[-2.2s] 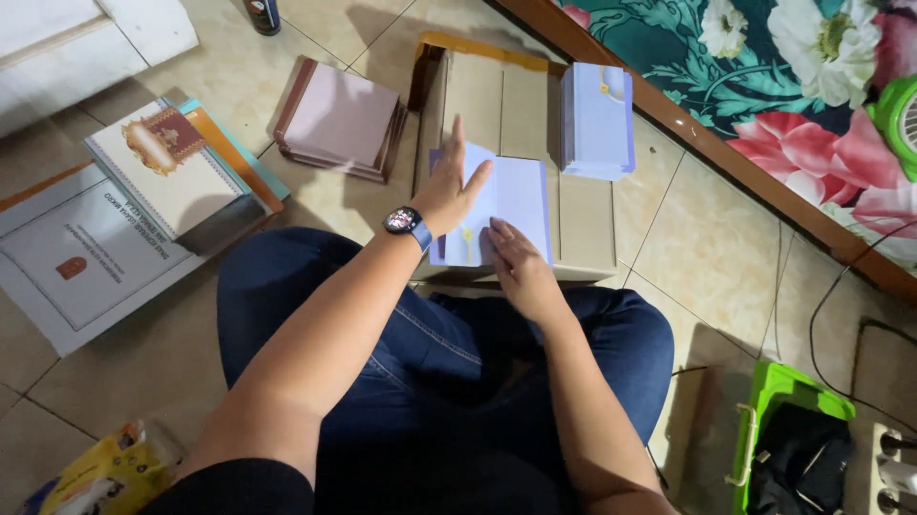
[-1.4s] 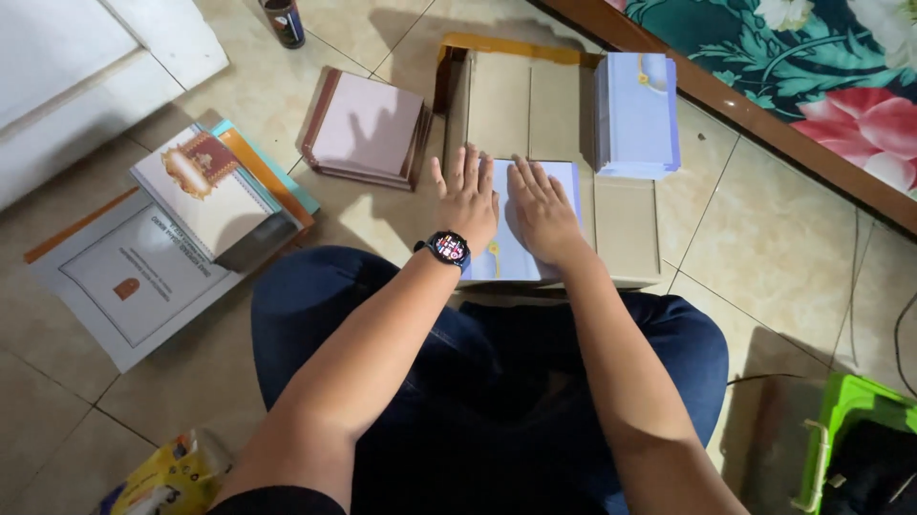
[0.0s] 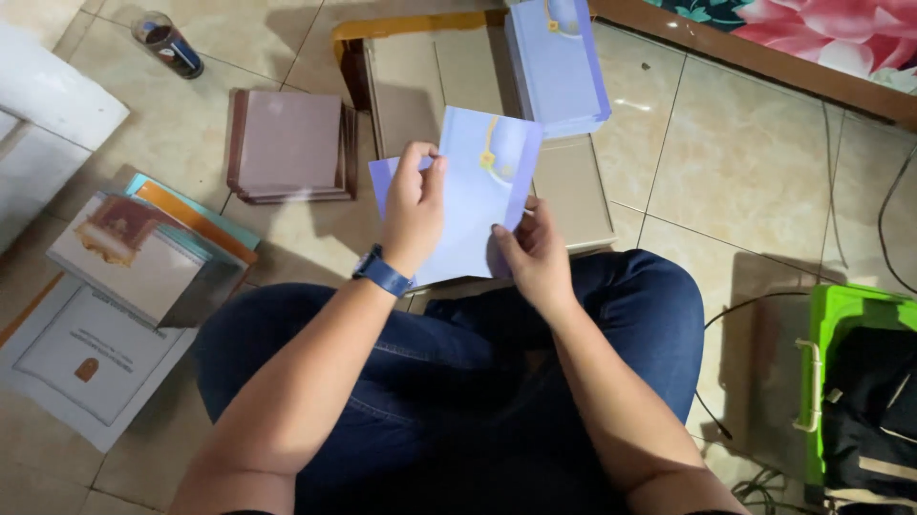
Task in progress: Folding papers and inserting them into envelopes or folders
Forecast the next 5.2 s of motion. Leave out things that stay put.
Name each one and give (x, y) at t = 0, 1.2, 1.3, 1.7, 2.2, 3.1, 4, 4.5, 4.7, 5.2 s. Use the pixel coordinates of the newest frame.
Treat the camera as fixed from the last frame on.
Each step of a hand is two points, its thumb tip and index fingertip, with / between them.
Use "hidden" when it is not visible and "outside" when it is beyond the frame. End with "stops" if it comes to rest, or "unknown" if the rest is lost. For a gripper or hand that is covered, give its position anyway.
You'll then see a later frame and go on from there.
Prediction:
lavender invitation card with gold ornament: (483, 193) (566, 65) (568, 65) (546, 65) stops
lavender invitation card with gold ornament: (437, 222) (437, 222) (437, 222) (437, 222) (428, 228) (433, 227) (384, 229) stops
left hand: (440, 163)/(440, 159) (565, 140)/(519, 61) (565, 139)/(518, 62) (502, 130)/(503, 91) (456, 262)/(437, 205) (462, 287)/(433, 207) (417, 212)/(406, 172) (412, 208)/(405, 171) (413, 206)/(403, 169) (408, 205)/(398, 166)
right hand: (498, 233)/(513, 201) (586, 88)/(601, 55) (584, 88)/(601, 58) (597, 136)/(599, 114) (489, 246)/(503, 215) (493, 237)/(503, 200) (438, 249)/(413, 221) (424, 207)/(410, 168) (436, 239)/(418, 201) (416, 200)/(403, 160)

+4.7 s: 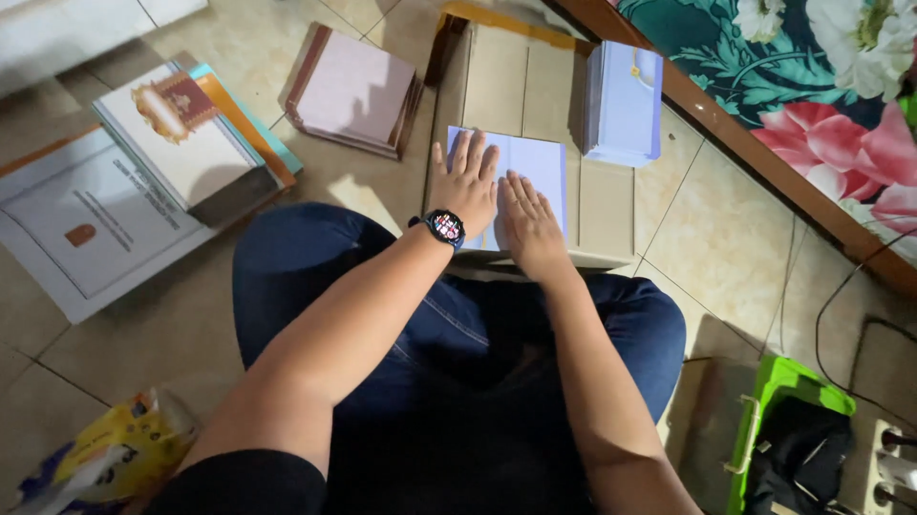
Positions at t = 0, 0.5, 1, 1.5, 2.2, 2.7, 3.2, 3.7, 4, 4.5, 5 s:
lavender invitation card with gold ornament: (474, 190) (474, 192) (480, 205) (483, 222) (467, 212) (589, 146) (682, 69) (635, 103) (634, 100) hidden hidden
stack of folded lavender cards: (625, 106) (625, 106) (625, 106) (625, 106) (625, 106) (625, 106) (625, 106) (613, 114) (610, 110) (613, 118) (533, 165)
left hand: (492, 184)/(494, 150) (489, 182)/(492, 145) (491, 234)/(518, 212) (480, 252)/(502, 181) (438, 188)/(438, 179) (543, 173)/(540, 159) (633, 120)/(615, 76) (626, 143)/(593, 85) (624, 136)/(583, 90) (605, 112)/(592, 6) (529, 176)/(486, 155)
right hand: (507, 219)/(504, 180) (500, 179)/(501, 140) (587, 229)/(576, 203) (580, 231)/(562, 215) (578, 228)/(566, 213) (566, 233)/(578, 197) (688, 138)/(709, 116) (631, 135)/(636, 148) (626, 134)/(640, 135) (644, 179)/(676, 134) (550, 211)/(597, 160)

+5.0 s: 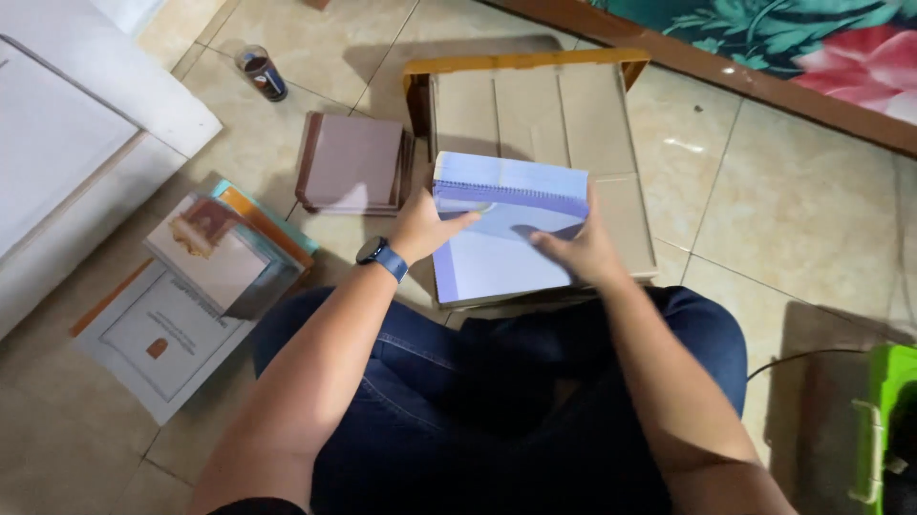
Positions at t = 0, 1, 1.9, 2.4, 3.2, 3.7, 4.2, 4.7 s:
stack of folded lavender cards: (510, 197) (513, 200) (525, 192) (495, 195) (514, 166) (616, 108) (619, 129) (614, 126)
left hand: (496, 215)/(454, 202) (484, 226)/(452, 169) (515, 224)/(487, 182) (506, 238)/(482, 188) (506, 215)/(466, 165) (613, 133)/(575, 132) (559, 158)/(557, 124) (590, 141)/(570, 121)
right hand: (528, 243)/(570, 179) (496, 237)/(507, 159) (516, 229)/(528, 207) (473, 228)/(478, 145) (517, 222)/(536, 178) (625, 123)/(632, 117) (630, 140)/(652, 133) (622, 134)/(642, 134)

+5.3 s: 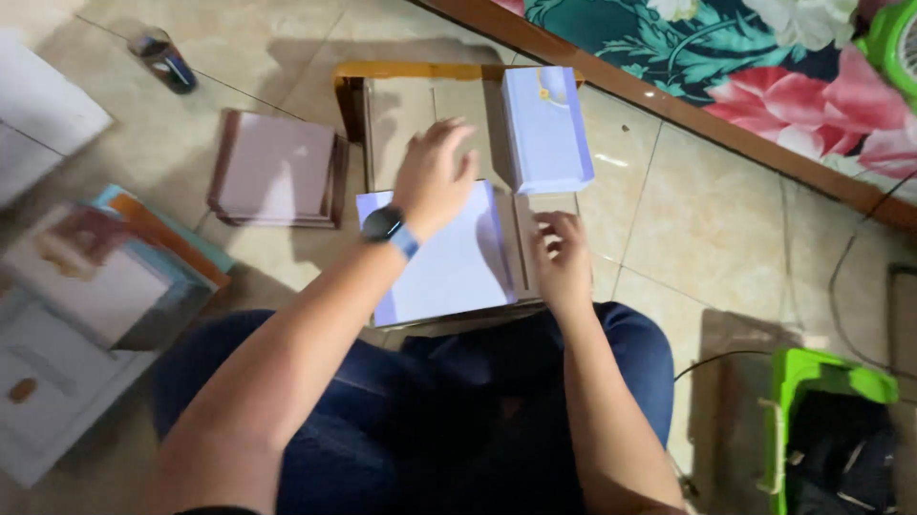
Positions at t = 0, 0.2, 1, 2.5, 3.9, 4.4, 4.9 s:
lavender invitation card with gold ornament: (437, 253) (437, 253) (458, 247) (439, 252) (412, 246) (424, 254) (413, 253)
left hand: (472, 153)/(474, 127) (399, 235)/(375, 195) (478, 269)/(468, 228) (469, 245)/(470, 236) (429, 237)/(423, 200) (413, 231)/(375, 199) (435, 251)/(440, 209)
right hand: (538, 237)/(535, 218) (520, 257)/(527, 231) (504, 267)/(524, 242) (459, 286)/(469, 252) (464, 264)/(455, 222) (442, 294)/(452, 259) (447, 294)/(439, 262)

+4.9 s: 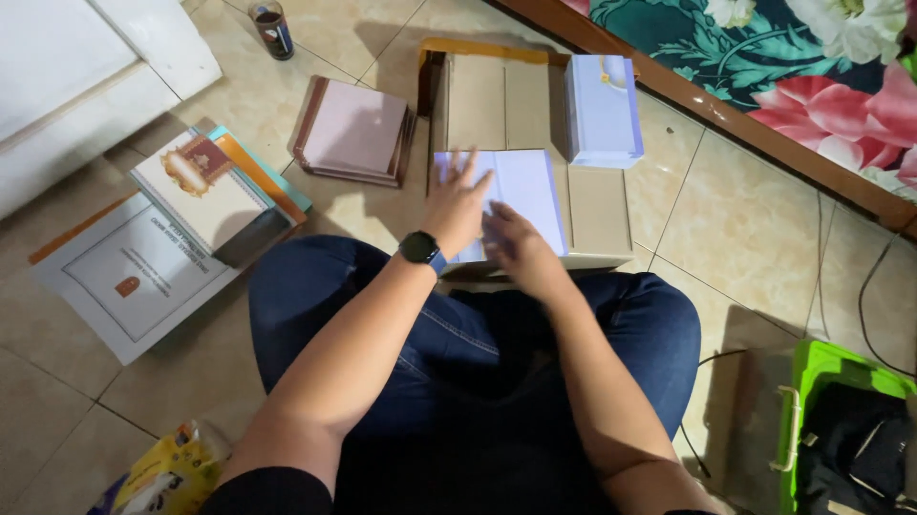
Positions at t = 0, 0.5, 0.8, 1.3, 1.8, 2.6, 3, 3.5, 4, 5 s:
lavender invitation card with gold ornament: (463, 207) (451, 234) (466, 203) (541, 157) (607, 112) (601, 122) (598, 124) (597, 124) (598, 120) (600, 107)
left hand: (479, 213)/(489, 173) (477, 255)/(481, 214) (485, 172)/(475, 170) (545, 112)/(539, 115) (609, 155)/(592, 109) (597, 173)/(580, 121) (595, 177)/(581, 133) (588, 172)/(580, 140) (593, 166)/(581, 137) (505, 248)/(496, 194)
right hand: (489, 249)/(485, 219) (551, 237)/(539, 224) (555, 220)/(545, 208) (564, 208)/(570, 192) (642, 142)/(654, 123) (630, 148)/(637, 135) (621, 143)/(633, 135) (627, 146)/(635, 128) (627, 143)/(633, 122) (541, 240)/(553, 215)

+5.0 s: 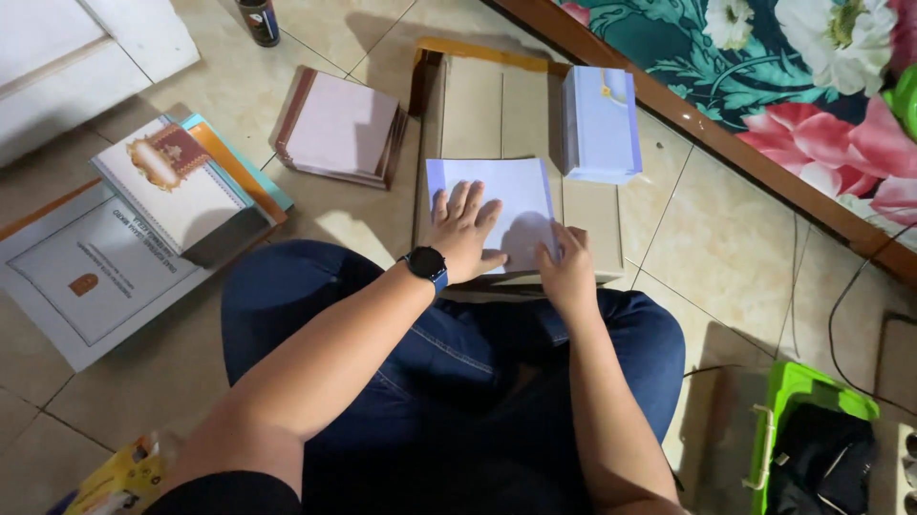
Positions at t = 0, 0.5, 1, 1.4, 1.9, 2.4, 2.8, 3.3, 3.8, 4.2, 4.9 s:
lavender invitation card with gold ornament: (491, 216) (474, 209) (461, 213) (460, 216) (451, 219) (439, 239) (437, 230) (461, 229) (567, 108) (623, 94) (595, 131)
left hand: (504, 257)/(496, 201) (478, 213)/(481, 197) (467, 201)/(462, 162) (465, 199)/(460, 162) (458, 263)/(486, 207) (458, 259)/(456, 182) (446, 246)/(428, 169) (433, 203)/(439, 195) (584, 156)/(580, 142) (607, 137)/(597, 91) (592, 180)/(581, 136)
right hand: (539, 250)/(552, 225) (506, 248)/(487, 235) (495, 225)/(481, 198) (491, 224)/(488, 181) (521, 246)/(535, 197) (521, 256)/(524, 208) (517, 257)/(524, 213) (545, 249)/(538, 217) (613, 185)/(623, 168) (656, 140)/(680, 116) (614, 162)/(639, 139)

